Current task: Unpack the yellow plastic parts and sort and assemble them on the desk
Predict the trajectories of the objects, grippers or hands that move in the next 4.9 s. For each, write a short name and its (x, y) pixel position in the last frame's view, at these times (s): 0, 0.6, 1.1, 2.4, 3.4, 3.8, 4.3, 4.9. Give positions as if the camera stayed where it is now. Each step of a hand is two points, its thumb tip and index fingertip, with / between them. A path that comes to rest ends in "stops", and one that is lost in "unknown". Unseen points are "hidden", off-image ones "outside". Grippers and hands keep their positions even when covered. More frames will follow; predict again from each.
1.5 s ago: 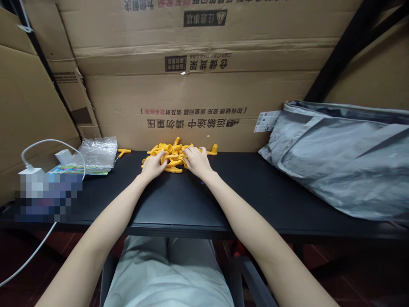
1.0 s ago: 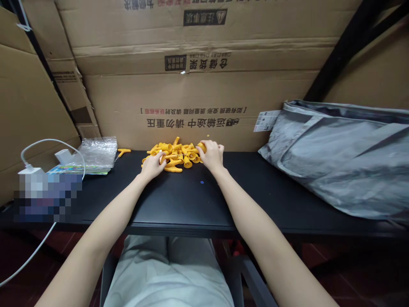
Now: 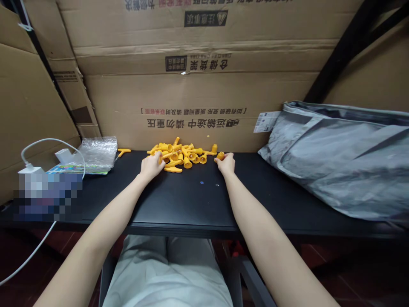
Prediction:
yellow T-handle corkscrew: (158, 153) (152, 149) hidden (126, 150) stops
yellow bell-shaped plastic sleeve: (220, 156) (221, 156) (215, 159) (215, 158) (227, 151) (226, 149) (222, 148) (221, 149)
left hand: (162, 161)/(161, 157) (151, 157)/(154, 152) unknown
right hand: (216, 159)/(221, 155) (218, 158)/(219, 160) (212, 162)/(211, 159) (212, 162)/(211, 159) (219, 159)/(221, 155) (219, 156)/(220, 153) (216, 156)/(217, 152) (201, 155)/(200, 157)

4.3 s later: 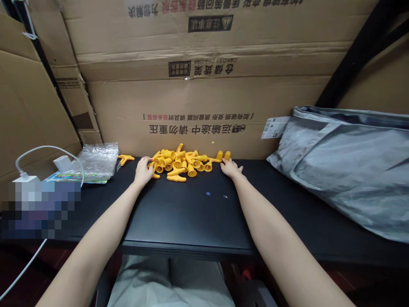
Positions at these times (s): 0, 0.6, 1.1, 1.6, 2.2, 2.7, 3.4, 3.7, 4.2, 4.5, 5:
yellow T-handle corkscrew: (214, 160) hidden hidden (212, 155) (177, 164) (174, 165) (173, 167) stops
yellow bell-shaped plastic sleeve: (208, 166) (208, 167) (207, 175) (209, 174) hidden hidden hidden hidden hidden hidden hidden
left hand: (149, 167)/(153, 162) (149, 166)/(153, 161) (149, 166)/(154, 161) (149, 165)/(155, 162) (171, 170)/(175, 164) (171, 171)/(173, 159) (170, 172)/(170, 163) stops
right hand: (221, 163)/(221, 159) (206, 162)/(204, 164) (206, 168)/(207, 169) (205, 166)/(207, 162) (187, 167)/(179, 163) (183, 169)/(175, 166) (183, 171)/(180, 167) stops

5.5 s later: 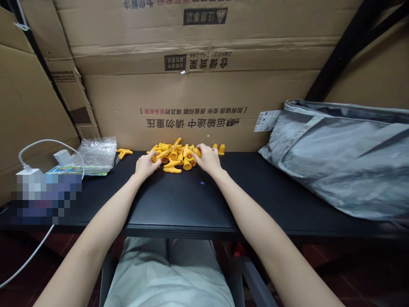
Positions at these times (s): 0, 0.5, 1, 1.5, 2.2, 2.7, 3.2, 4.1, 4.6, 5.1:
yellow T-handle corkscrew: (157, 156) (150, 151) (146, 145) (138, 142) (149, 142) (129, 137) (129, 145) (134, 152) stops
yellow bell-shaped plastic sleeve: (197, 153) (214, 155) (214, 157) (212, 152) (209, 149) stops
yellow T-handle corkscrew: (202, 155) (202, 155) (202, 155) (202, 155) (202, 155) (202, 155) (202, 155) (202, 155) (198, 153) (196, 148)
left hand: (160, 160)/(157, 156) (155, 158)/(155, 154) (152, 156)/(153, 148) (149, 151)/(146, 142) (149, 153)/(151, 149) (132, 154)/(136, 141) (129, 155)/(135, 148) (137, 157)/(136, 155) (139, 149)/(142, 148) (159, 148)/(158, 141)
right hand: (194, 153)/(195, 150) (211, 158)/(213, 153) (212, 159)/(212, 160) (210, 161)/(208, 157) (210, 160)/(206, 155) (208, 158)/(205, 153) (208, 157)/(205, 152) (210, 156)/(206, 154) (199, 155)/(200, 155) (199, 152)/(200, 150)

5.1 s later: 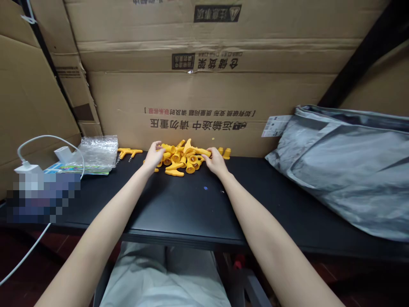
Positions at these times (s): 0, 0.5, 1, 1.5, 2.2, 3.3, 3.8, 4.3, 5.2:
yellow T-handle corkscrew: (203, 152) (178, 152) (175, 155) (173, 155) stops
left hand: (162, 149)/(161, 142) (167, 156)/(170, 146) (167, 158)/(169, 149) (169, 159)/(172, 149) (170, 157)/(172, 143) (171, 158)/(170, 146) (169, 158)/(168, 144) (170, 158)/(168, 144) (171, 158)/(166, 148)
right hand: (203, 155)/(204, 152) (188, 158)/(184, 152) (181, 161)/(180, 155) (182, 161)/(181, 158) (182, 160)/(182, 157) (187, 158)/(186, 156) (183, 161)/(182, 158) (184, 161)/(184, 159) (187, 160)/(184, 158)

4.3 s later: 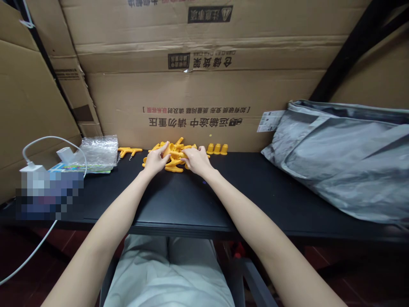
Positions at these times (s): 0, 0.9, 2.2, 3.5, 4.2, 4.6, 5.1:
yellow T-handle corkscrew: (170, 151) (169, 151) (169, 150) (169, 152) (166, 155) (156, 150) (150, 146)
yellow bell-shaped plastic sleeve: (183, 154) (183, 153) (182, 152) (186, 150) (190, 149) (204, 144) (224, 155)
left hand: (169, 155)/(167, 142) (170, 155)/(165, 146) (168, 153)/(167, 141) (169, 152)/(167, 147) (168, 159)/(169, 156) (159, 157)/(161, 153) (155, 155)/(156, 149)
right hand: (183, 158)/(183, 156) (185, 156)/(182, 155) (183, 155)/(180, 155) (189, 153)/(186, 152) (188, 151)/(186, 147) (201, 144)/(202, 141) (223, 157)/(226, 153)

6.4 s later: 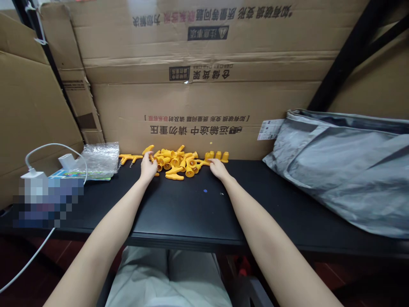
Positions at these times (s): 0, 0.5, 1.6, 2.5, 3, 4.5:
yellow T-handle corkscrew: (148, 149) (149, 150) (131, 152) (128, 156) hidden (129, 157)
yellow corkscrew with sleeve: (201, 164) (201, 164) (201, 164) (200, 163) hidden (178, 164)
left hand: (154, 161)/(154, 153) (155, 162)/(154, 153) (138, 160)/(138, 154) (136, 163)/(131, 158) (138, 150)/(137, 144) (170, 167)/(171, 158)

